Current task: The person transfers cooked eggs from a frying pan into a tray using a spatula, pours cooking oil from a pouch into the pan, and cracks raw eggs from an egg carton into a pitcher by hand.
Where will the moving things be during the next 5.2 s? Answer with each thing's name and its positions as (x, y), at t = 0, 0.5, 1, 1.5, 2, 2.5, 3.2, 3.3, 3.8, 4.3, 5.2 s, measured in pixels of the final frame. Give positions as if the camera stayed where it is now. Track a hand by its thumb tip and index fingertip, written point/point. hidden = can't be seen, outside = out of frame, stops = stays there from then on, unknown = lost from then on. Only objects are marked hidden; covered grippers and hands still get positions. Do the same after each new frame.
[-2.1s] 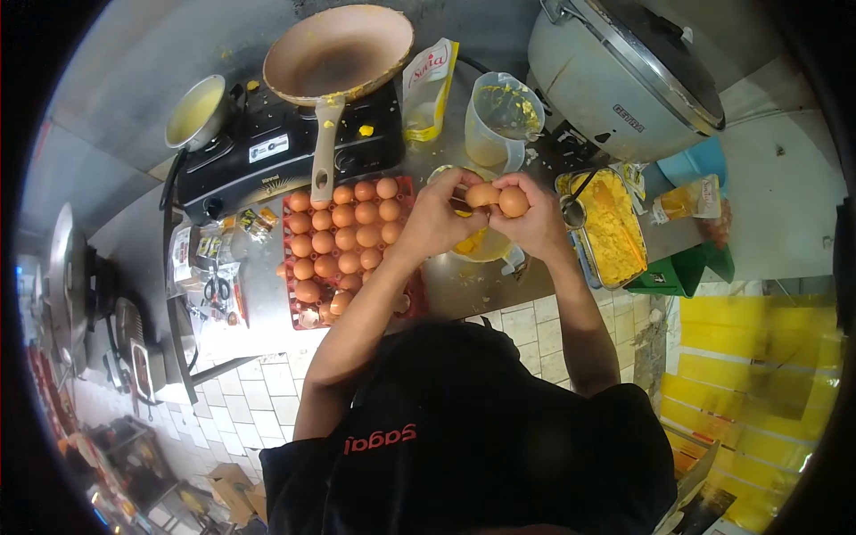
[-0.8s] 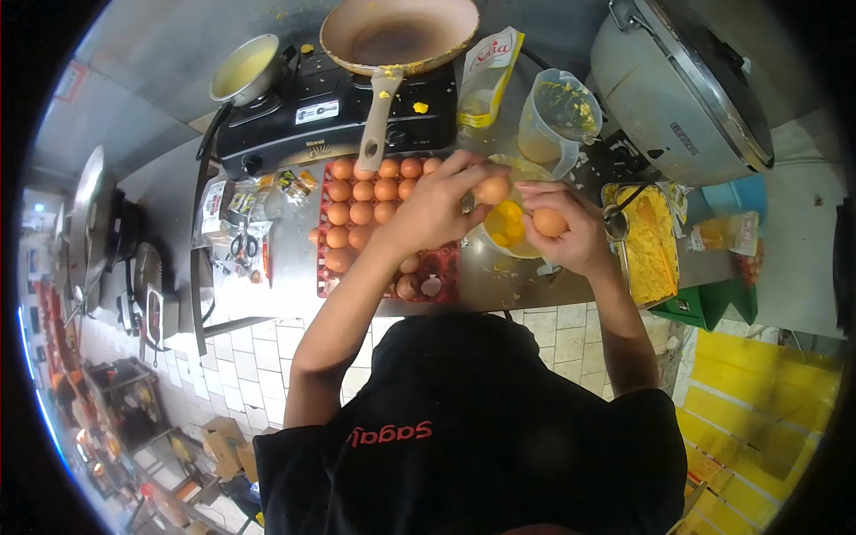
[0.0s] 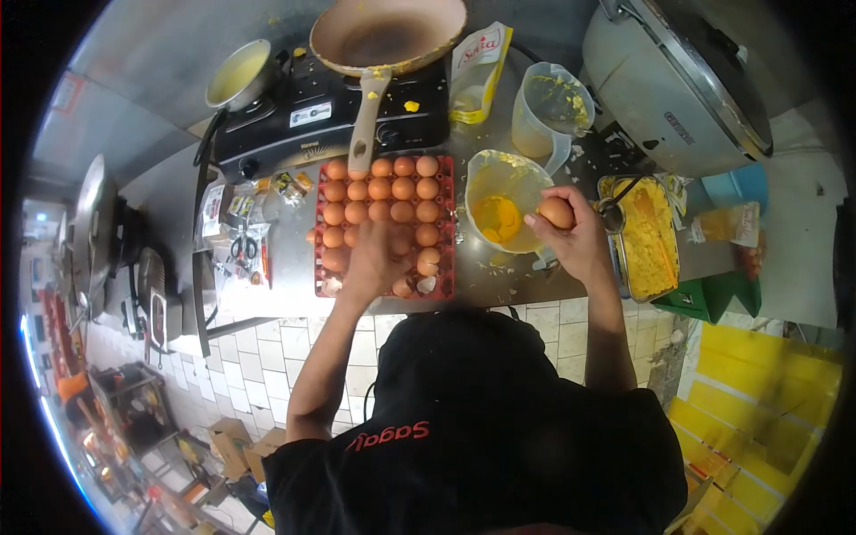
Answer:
brown egg: (556, 213) (533, 195) (541, 191) (542, 186) (538, 196) (399, 244) (556, 187) (550, 188) (544, 187) (554, 190) (330, 244)
brown egg: hidden hidden hidden hidden hidden (360, 238) (489, 183) (427, 188) hidden hidden hidden
left hand: (406, 254)/(397, 231) (492, 168)/(513, 154) (491, 166)/(501, 160) (383, 242)/(366, 230) (371, 254)/(357, 241) (396, 252)/(375, 221) (480, 155)/(489, 167) (438, 172)/(432, 173) (336, 238)/(315, 231) (337, 237)/(316, 229) (333, 249)/(312, 226)
right hand: (532, 218)/(546, 198) (512, 195)/(526, 164) (518, 190)/(539, 166) (522, 191)/(537, 176) (523, 196)/(537, 178) (397, 275)/(382, 201) (534, 186)/(554, 164) (526, 189)/(549, 169) (523, 191)/(541, 164) (534, 188)/(550, 176) (342, 270)/(324, 219)

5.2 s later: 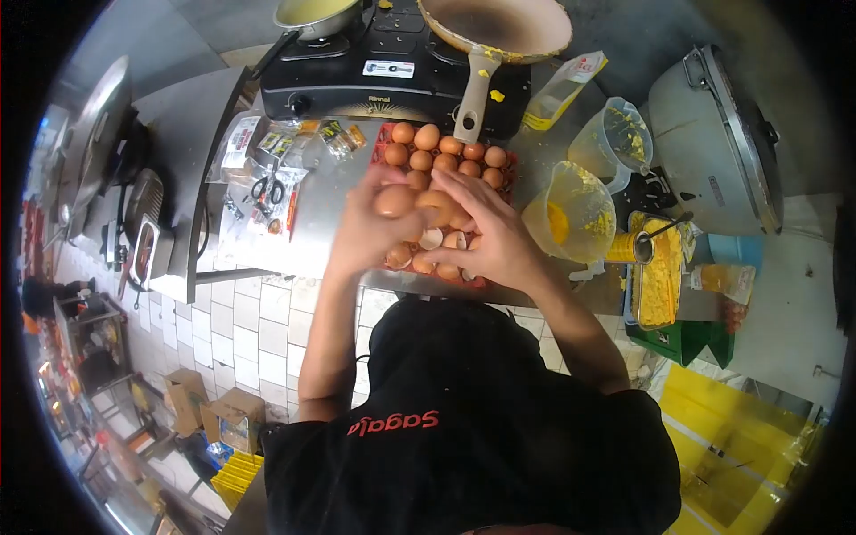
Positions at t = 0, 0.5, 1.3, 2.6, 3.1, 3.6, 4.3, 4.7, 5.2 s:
brown egg: (436, 209) (613, 217) (623, 221) (542, 227) (532, 240) (582, 245) (621, 216) (626, 217) (618, 218)
brown egg: (395, 202) (583, 207) (598, 207) (485, 202) hidden hidden hidden hidden hidden
brown egg: hidden hidden hidden hidden hidden (431, 185) (592, 201) stops
left hand: (427, 214)/(405, 183) (586, 178)/(583, 188) (598, 222)/(592, 192) (482, 224)/(494, 188) (414, 203)/(406, 187) (441, 205)/(435, 175) (590, 185)/(595, 186) (594, 195)/(592, 187) (591, 218)/(593, 195)
right hand: (437, 239)/(440, 180) (596, 210)/(616, 191) (603, 219)/(615, 204) (518, 232)/(521, 212) (505, 240)/(517, 224) (556, 238)/(569, 228) (605, 212)/(626, 192) (606, 217)/(614, 193) (600, 216)/(609, 199)

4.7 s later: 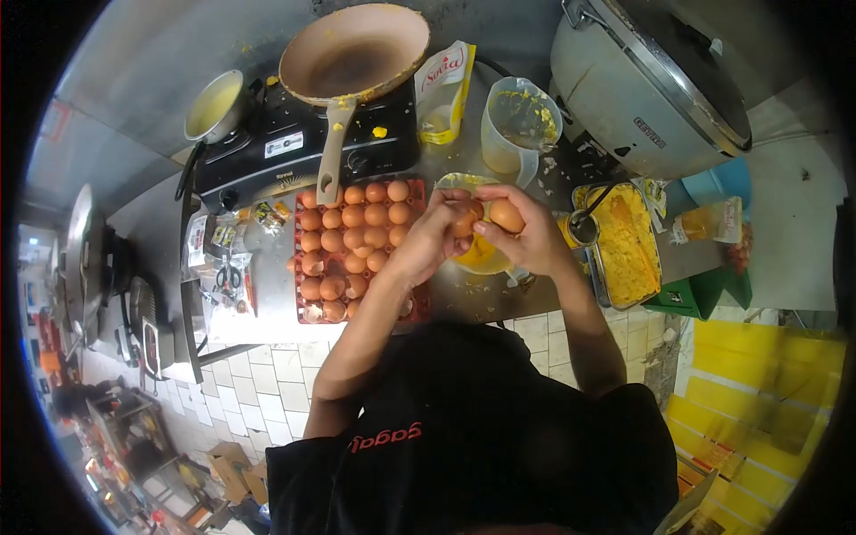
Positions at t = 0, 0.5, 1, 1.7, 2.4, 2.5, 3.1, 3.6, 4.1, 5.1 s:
brown egg: (506, 215) (511, 216) (507, 230) (485, 244) (532, 223) (538, 220) (538, 218) (486, 245) (510, 202) (520, 210)
brown egg: hidden hidden hidden hidden hidden hidden hidden (382, 257) (461, 202) (487, 205)
left hand: (459, 206)/(464, 195) (475, 228)/(469, 203) (464, 238)/(478, 204) (357, 258)/(348, 246) (358, 269)/(345, 253) (355, 270)/(344, 252) (354, 274)/(350, 256) (371, 269)/(387, 235) (449, 188)/(465, 185) (492, 226)/(492, 198)
right hand: (480, 225)/(482, 194) (489, 221)/(494, 199) (490, 228)/(487, 208) (462, 244)/(462, 226) (508, 224)/(511, 211) (512, 221)/(515, 208) (517, 217)/(518, 207) (473, 259)/(478, 228) (485, 203)/(507, 174) (495, 216)/(501, 196)

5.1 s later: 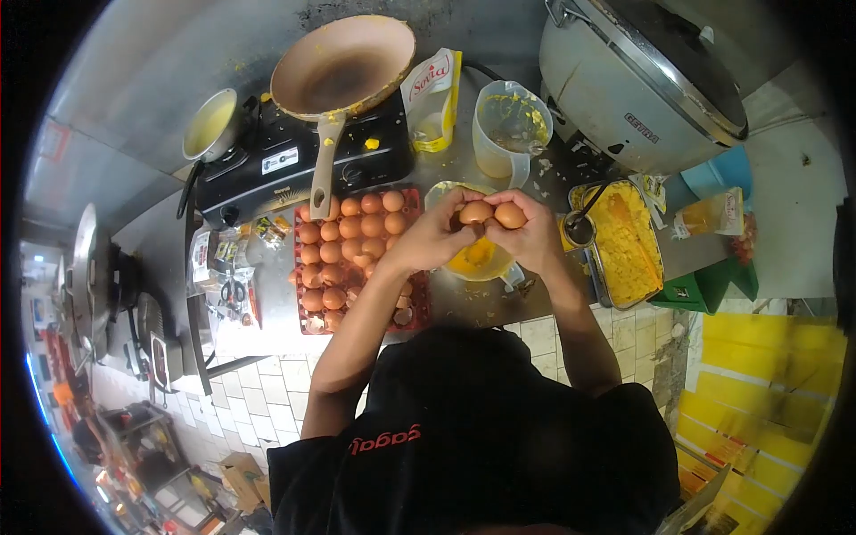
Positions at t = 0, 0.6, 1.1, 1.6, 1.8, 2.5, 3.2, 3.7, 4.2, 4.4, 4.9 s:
brown egg: (510, 215) (522, 215) (520, 226) (469, 244) (485, 240) (529, 253) (475, 227) (502, 224) (515, 216) (516, 217) (524, 217)
brown egg: (476, 213) (480, 206) (479, 209) (339, 268) hidden hidden hidden hidden hidden hidden hidden
brown egg: hidden hidden hidden hidden hidden (372, 271) (446, 225) (469, 229) (483, 211) stops
left hand: (482, 234)/(482, 205) (471, 221)/(474, 196) (468, 227)/(480, 201) (359, 285)/(349, 255) (371, 274)/(361, 249) (377, 277)/(371, 262) (430, 199)/(451, 202) (468, 198)/(471, 204) (480, 228)/(477, 202) (481, 225)/(479, 201) (474, 227)/(475, 198)
right hand: (485, 223)/(490, 202) (498, 219)/(503, 202) (509, 223)/(505, 208) (443, 254)/(439, 228) (463, 249)/(461, 228) (503, 258)/(509, 239) (459, 236)/(467, 202) (477, 239)/(481, 210) (492, 221)/(503, 203) (492, 219)/(501, 204) (501, 221)/(505, 201)

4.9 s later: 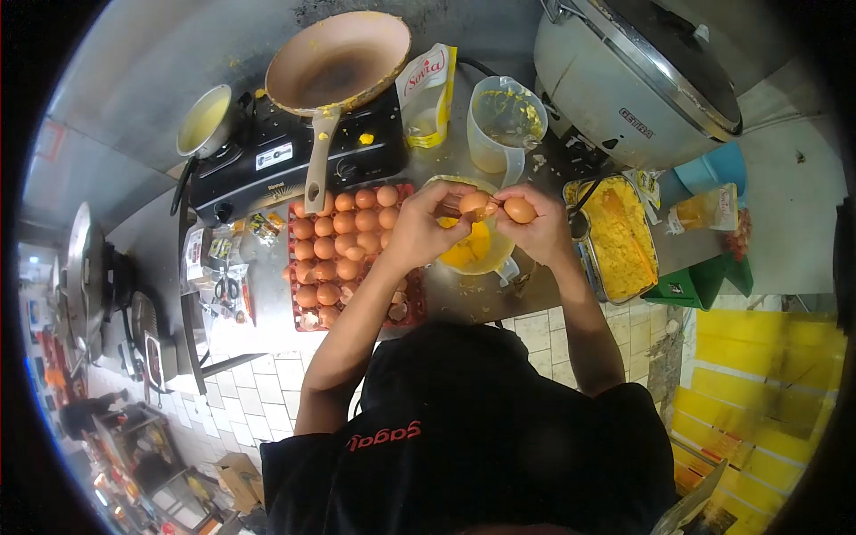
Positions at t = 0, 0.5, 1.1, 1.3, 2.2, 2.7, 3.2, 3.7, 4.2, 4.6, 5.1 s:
brown egg: (519, 210) (515, 208) hidden hidden (402, 239) (535, 214) (478, 214) (501, 207) (493, 204) (497, 205) (415, 245)
brown egg: (476, 203) (476, 203) (464, 191) (457, 189) hidden hidden hidden hidden hidden hidden hidden
brown egg: hidden hidden hidden hidden hidden hidden (449, 212) (450, 208) (389, 241) hidden hidden
left hand: (469, 220)/(471, 191) (477, 213)/(471, 192) (466, 197)/(465, 181) (461, 196)/(457, 182) (364, 256)/(359, 242) (402, 262)/(393, 243) (433, 194)/(454, 190) (435, 188)/(453, 187) (395, 245)/(382, 232) (390, 242)/(386, 222) (384, 235)/(367, 213)
right hand: (497, 214)/(500, 194) (492, 211)/(496, 195) (508, 210)/(502, 198) (511, 209)/(504, 199) (390, 251)/(380, 230) (507, 219)/(514, 204) (459, 224)/(471, 189) (484, 210)/(493, 188) (477, 209)/(492, 194) (478, 209)/(488, 199) (403, 259)/(403, 229)

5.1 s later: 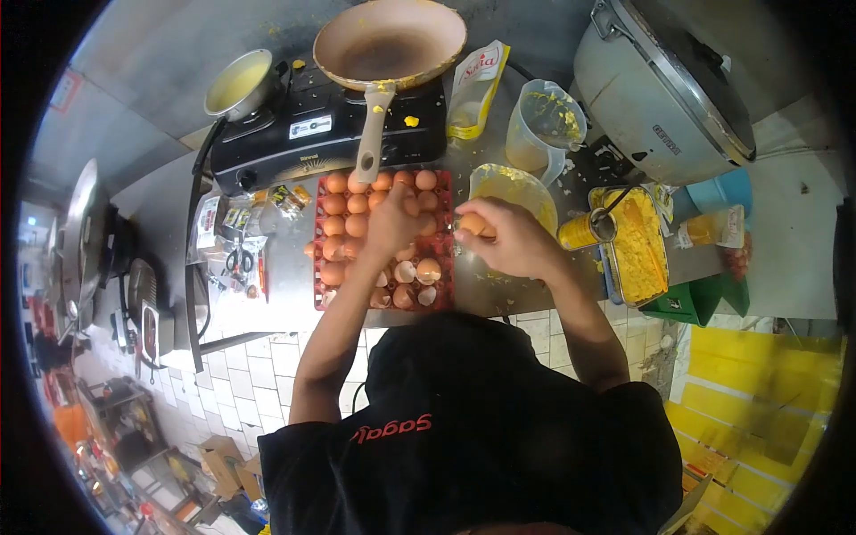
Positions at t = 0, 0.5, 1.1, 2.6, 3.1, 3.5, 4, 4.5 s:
brown egg: (473, 225) (430, 228) (384, 232) (543, 195) (537, 194) (537, 201) (544, 198) (453, 203)
brown egg: hidden (325, 230) (350, 251) (484, 194) hidden hidden hidden hidden
left hand: (427, 216)/(412, 193) (347, 216)/(335, 219) (381, 253)/(355, 237) (475, 173)/(482, 176) (409, 214)/(386, 202) (403, 212)/(395, 210) (416, 224)/(406, 205) (410, 218)/(391, 204)
right hand: (462, 237)/(462, 208) (416, 229)/(417, 216) (383, 228)/(384, 223) (529, 195)/(538, 178) (522, 196)/(536, 190) (526, 202)/(541, 190) (529, 200)/(548, 197) (432, 209)/(447, 192)

